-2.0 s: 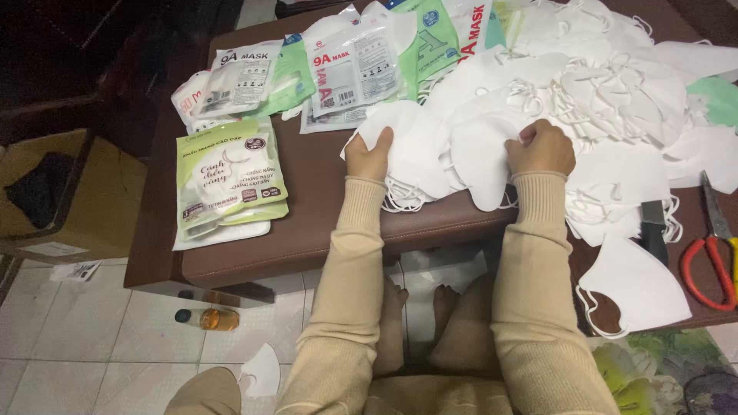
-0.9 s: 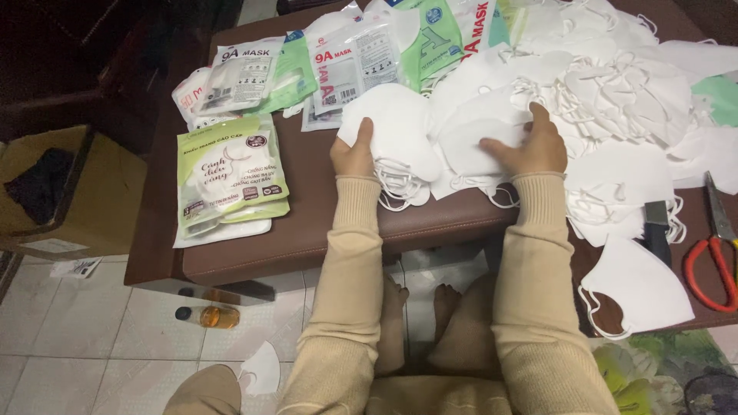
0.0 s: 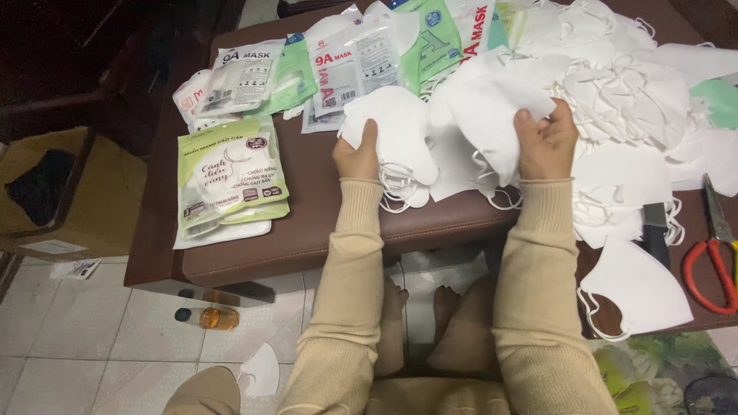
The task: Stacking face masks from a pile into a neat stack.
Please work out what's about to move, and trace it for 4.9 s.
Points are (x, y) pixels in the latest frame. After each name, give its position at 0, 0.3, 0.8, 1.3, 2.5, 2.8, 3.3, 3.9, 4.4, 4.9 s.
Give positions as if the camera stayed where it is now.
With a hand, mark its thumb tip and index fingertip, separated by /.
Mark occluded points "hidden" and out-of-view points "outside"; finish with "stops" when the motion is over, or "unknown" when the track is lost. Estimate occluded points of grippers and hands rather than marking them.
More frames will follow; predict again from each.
stack of white face masks: (390, 141) (410, 152) (365, 129) (363, 128) (364, 129) (365, 129) (412, 153) (355, 127) (391, 142) (392, 143)
white face mask: (496, 118) (445, 133) (365, 118) hidden hidden hidden hidden hidden hidden hidden
white face mask: hidden hidden hidden hidden (468, 134) (452, 140) (429, 145) (355, 118) hidden hidden
white face mask: hidden hidden hidden hidden hidden hidden hidden hidden (464, 139) (475, 123)
left hand: (375, 117)/(366, 116) (389, 111)/(389, 115) (337, 112)/(327, 116) (333, 110)/(323, 114) (343, 115)/(334, 118) (344, 115)/(335, 116) (402, 114)/(398, 118) (332, 114)/(325, 119) (388, 122)/(375, 122) (386, 121)/(374, 120)
right hand: (521, 108)/(534, 101) (472, 118)/(482, 109) (469, 131)/(481, 119) (421, 151)/(428, 138) (437, 163)/(457, 139) (470, 132)/(484, 127) (450, 122)/(460, 120) (417, 165)/(436, 143) (488, 132)/(497, 129) (491, 131)/(501, 119)

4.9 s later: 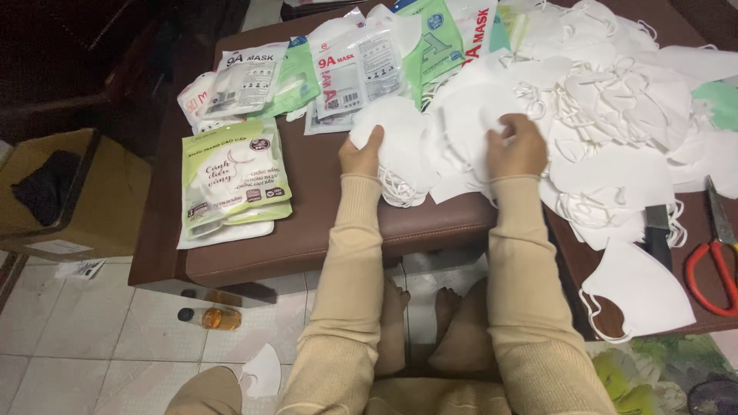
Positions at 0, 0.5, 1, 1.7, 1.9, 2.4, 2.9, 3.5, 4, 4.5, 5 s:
stack of white face masks: (394, 145) (400, 145) (413, 150) (408, 143) (364, 129) (350, 124) (360, 131) (375, 136) (377, 137) (362, 127) (337, 123)
white face mask: (477, 124) (459, 115) (420, 141) (409, 137) hidden hidden hidden hidden hidden hidden hidden
white face mask: hidden hidden hidden hidden hidden hidden (459, 98) (373, 121) hidden hidden hidden
white face mask: hidden hidden hidden hidden hidden hidden hidden (446, 136) (463, 100) (360, 116) hidden
left hand: (388, 123)/(376, 122) (394, 123)/(385, 124) (390, 120)/(392, 123) (415, 126)/(386, 117) (355, 126)/(293, 108) (325, 131)/(321, 115) (341, 128)/(337, 116) (362, 128)/(351, 123) (361, 137)/(372, 126) (339, 116)/(339, 120) (308, 119)/(311, 122)
right hand: (493, 133)/(503, 121) (476, 119)/(493, 101) (443, 136)/(456, 130) (434, 144)/(446, 143) (441, 134)/(447, 131) (417, 161)/(431, 138) (490, 112)/(499, 107) (439, 155)/(468, 128) (478, 120)/(485, 120) (431, 140)/(437, 130) (408, 169)/(411, 163)

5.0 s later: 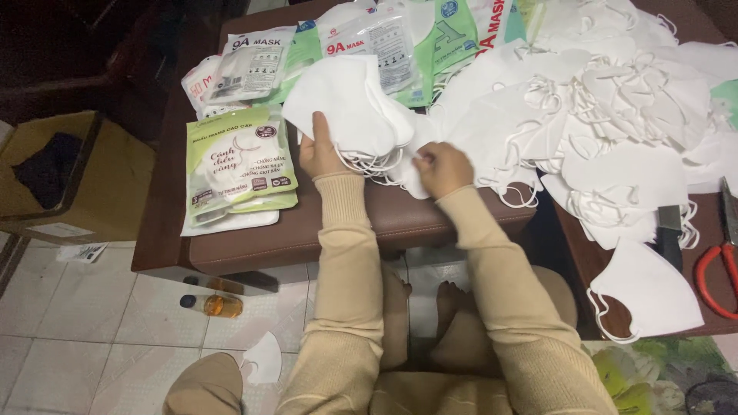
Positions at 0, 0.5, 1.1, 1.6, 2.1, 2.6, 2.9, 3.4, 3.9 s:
stack of white face masks: (348, 110) (416, 122) (354, 120) (413, 122) (446, 121) (410, 108) (438, 107) (407, 113) (396, 111)
white face mask: hidden (428, 118) (351, 105) (418, 115) hidden hidden hidden hidden hidden
white face mask: hidden hidden hidden hidden (481, 107) (427, 89) (437, 98) (411, 106) hidden
left hand: (319, 104)/(320, 108) (388, 94)/(397, 108) (336, 123)/(329, 107) (400, 111)/(383, 94) (430, 111)/(434, 94) (404, 97)/(402, 89) (432, 95)/(413, 94) (401, 106)/(370, 85) (384, 112)/(382, 97)
right hand: (417, 160)/(420, 153) (446, 133)/(452, 128) (378, 126)/(376, 115) (423, 137)/(428, 114) (485, 131)/(477, 120) (438, 93)/(465, 72) (436, 114)/(460, 78) (461, 118)/(485, 84) (494, 144)/(520, 120)

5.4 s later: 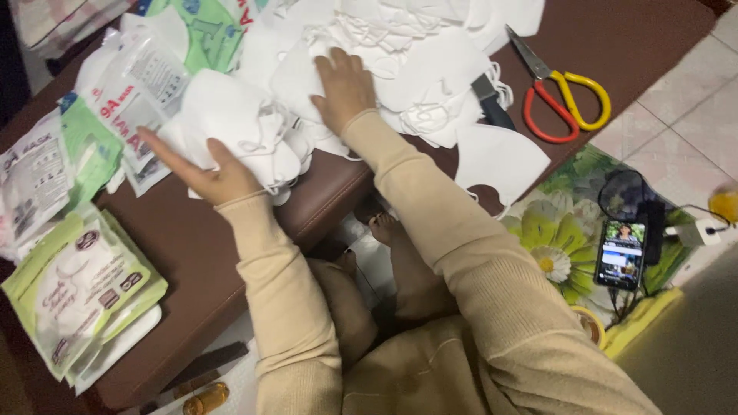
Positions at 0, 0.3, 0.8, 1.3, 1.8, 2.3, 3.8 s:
stack of white face masks: (236, 129) (235, 133) (249, 140) (245, 136) (240, 137) (237, 137) (251, 137)
white face mask: (306, 78) (301, 80) (274, 75) (221, 117) hidden hidden hidden
white face mask: hidden hidden hidden hidden (309, 79) (296, 91) (259, 123)
left hand: (212, 148)/(139, 135) (215, 146)/(214, 126) (237, 139)/(242, 121) (216, 139)/(184, 125) (222, 139)/(218, 123) (216, 142)/(211, 125) (221, 128)/(225, 126)
right hand: (311, 97)/(316, 57) (322, 83)/(324, 67) (293, 83)/(302, 59) (273, 91)/(282, 74) (334, 94)/(332, 89) (317, 83)/(318, 86) (308, 46)/(312, 49)

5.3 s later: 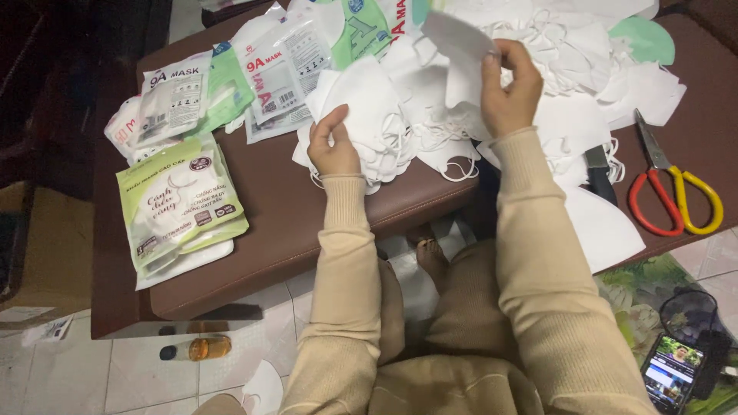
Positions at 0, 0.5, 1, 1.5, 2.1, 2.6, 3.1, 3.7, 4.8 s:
stack of white face masks: (361, 121) (358, 128) (360, 129) (332, 103) (326, 110) (361, 118) (375, 145) (296, 111) (317, 117)
white face mask: (459, 52) (410, 104) (376, 112) (319, 83) hidden hidden hidden hidden hidden
white face mask: hidden hidden hidden (407, 113) (323, 101) hidden hidden hidden hidden
white face mask: hidden hidden hidden hidden (401, 178) (418, 155) (434, 143) (291, 100) hidden
left hand: (338, 124)/(344, 111) (346, 110)/(344, 106) (331, 110)/(335, 105) (334, 118)/(308, 100) (309, 115)/(304, 118) (349, 112)/(347, 109) (365, 118)/(377, 128) (266, 121)/(268, 125) (297, 111)/(294, 117)
right hand: (491, 56)/(486, 52) (427, 94)/(432, 87) (404, 105)/(400, 103) (449, 70)/(444, 73) (401, 169)/(411, 136) (409, 117)/(404, 111) (430, 95)/(436, 88) (394, 122)/(401, 105) (405, 118)/(407, 118)

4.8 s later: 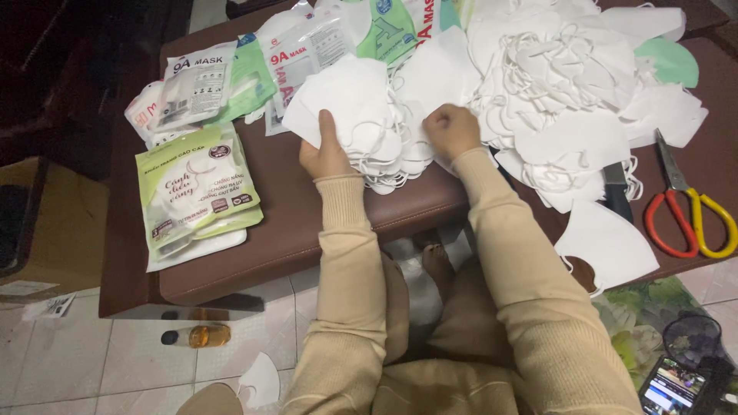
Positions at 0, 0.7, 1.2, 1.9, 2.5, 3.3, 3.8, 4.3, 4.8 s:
stack of white face masks: (344, 113) (345, 113) (342, 114) (336, 115) (327, 111) (322, 110) (320, 110) (326, 110) (370, 120)
white face mask: hidden (431, 120) (427, 114) (331, 103) hidden hidden hidden hidden hidden
white face mask: hidden hidden hidden hidden (406, 117) (322, 100) hidden hidden hidden
white face mask: hidden hidden hidden hidden hidden (404, 131) (414, 100) (424, 79) (372, 109)
left hand: (326, 106)/(321, 112) (329, 108)/(323, 111) (325, 108)/(321, 114) (327, 108)/(311, 114) (315, 109)/(299, 115) (315, 109)/(306, 121) (309, 109)/(305, 119) (318, 107)/(312, 117) (361, 107)/(345, 107)
right hand: (426, 121)/(428, 121) (421, 141)/(448, 108) (458, 95)/(467, 87) (417, 113)/(425, 97) (415, 129)/(418, 125) (399, 159)/(404, 133) (438, 112)/(440, 107) (451, 93)/(457, 88) (406, 124)/(408, 118)

